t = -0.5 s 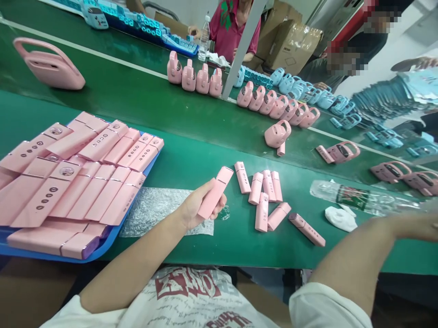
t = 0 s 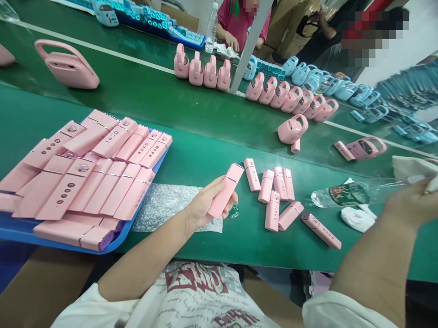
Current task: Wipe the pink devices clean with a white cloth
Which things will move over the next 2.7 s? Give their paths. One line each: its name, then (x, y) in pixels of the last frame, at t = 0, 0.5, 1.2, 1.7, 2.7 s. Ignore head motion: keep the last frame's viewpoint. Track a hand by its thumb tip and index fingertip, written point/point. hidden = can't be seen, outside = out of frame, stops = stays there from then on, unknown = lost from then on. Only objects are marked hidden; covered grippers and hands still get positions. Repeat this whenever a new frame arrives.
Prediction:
white cloth: hidden hidden (236, 176) (247, 174) (228, 183)
pink rectangular microphone: (226, 190) (228, 195) (224, 198) (229, 196) (219, 200)
left hand: (229, 178)/(234, 183) (233, 183)/(237, 188) (215, 167)/(239, 182) (209, 165)/(242, 180) (203, 164)/(238, 174)

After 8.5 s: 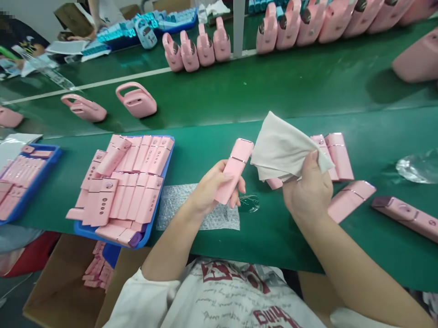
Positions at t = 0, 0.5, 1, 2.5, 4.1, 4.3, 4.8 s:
white cloth: (282, 149) (230, 190) (271, 149) hidden (234, 169) (228, 180) (246, 189)
pink rectangular microphone: (233, 170) (239, 162) (240, 175) (243, 175) (228, 187) (232, 168) hidden
left hand: (236, 170)/(237, 170) (196, 154)/(246, 161) (234, 162)/(249, 181) (237, 159)/(245, 176) (232, 160)/(244, 177) (234, 163)/(239, 173) (257, 159)/(259, 155)
right hand: (315, 149)/(297, 149) (240, 205)/(225, 196) (268, 170)/(259, 156) unknown

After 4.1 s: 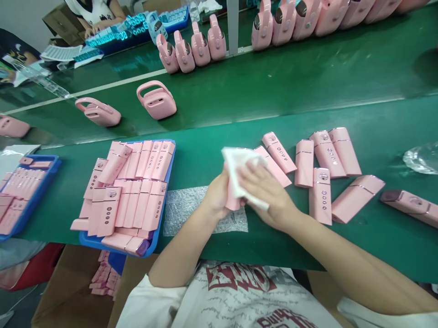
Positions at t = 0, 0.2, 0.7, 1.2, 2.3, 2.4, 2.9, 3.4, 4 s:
white cloth: (241, 171) (235, 183) (255, 192) (269, 175) (265, 184) (263, 186) (245, 186) (204, 218) (204, 217)
pink rectangular microphone: (235, 190) (237, 169) hidden hidden hidden hidden (261, 191) stops
pink speaker with handle: (159, 103) (159, 103) (159, 103) (159, 103) (177, 121) (187, 146) (199, 232) (184, 227) (183, 219)
left hand: (237, 161)/(250, 178) (239, 164)/(244, 174) (262, 159)/(263, 154) (251, 161)/(244, 135) (163, 110)/(172, 106) (163, 131)/(181, 129) (189, 214)/(207, 203) (180, 227)/(184, 188) (167, 218)/(182, 185)
right hand: (247, 201)/(235, 180) (245, 199)/(230, 182) (259, 200)/(241, 185) (285, 174)/(267, 171) (287, 160)/(264, 150) (286, 160)/(262, 151) (246, 187)/(238, 178) (217, 237)/(194, 229) (214, 234)/(191, 228)

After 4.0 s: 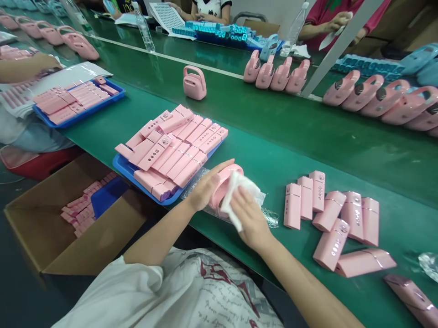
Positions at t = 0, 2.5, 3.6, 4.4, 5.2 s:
white cloth: (240, 197) hidden (282, 186) (245, 191) (270, 228)
pink speaker with handle: (224, 188) (278, 202) (262, 202) (264, 179) (263, 171)
left hand: (221, 178)/(234, 163) (266, 231)/(263, 188) (277, 219)/(267, 197) (245, 175)/(263, 183) (245, 165)/(252, 165)

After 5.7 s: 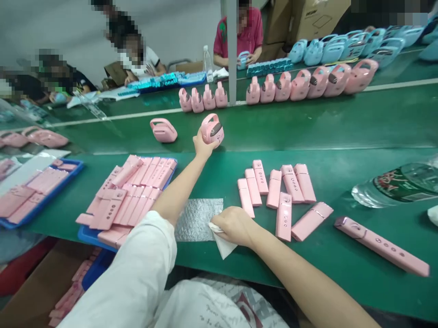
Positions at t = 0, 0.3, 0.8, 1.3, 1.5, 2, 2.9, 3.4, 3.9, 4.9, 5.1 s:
white cloth: (222, 240) (222, 237) (221, 240) (221, 237) (222, 237) (221, 231) (235, 189) (206, 204) (206, 199) (217, 197) (217, 196)
pink rectangular microphone: (260, 177) (260, 177) (262, 181) (243, 141) (224, 131) (227, 138) stops
pink speaker with handle: (202, 145) (204, 125) (213, 132) stops
pink speaker with handle: (164, 131) (164, 131) (164, 131) (164, 131) (164, 131) (174, 133) (208, 211) (198, 210) (202, 211) (209, 206) (208, 203)
right hand: (211, 226)/(218, 229) (214, 223)/(219, 222) (212, 226)/(218, 224) (215, 223)/(218, 223) (215, 223)/(218, 223) (216, 215)/(220, 219) (250, 180)/(241, 174) (205, 231)/(192, 213) (205, 225)/(192, 208) (207, 207)/(207, 191) (208, 204)/(208, 190)

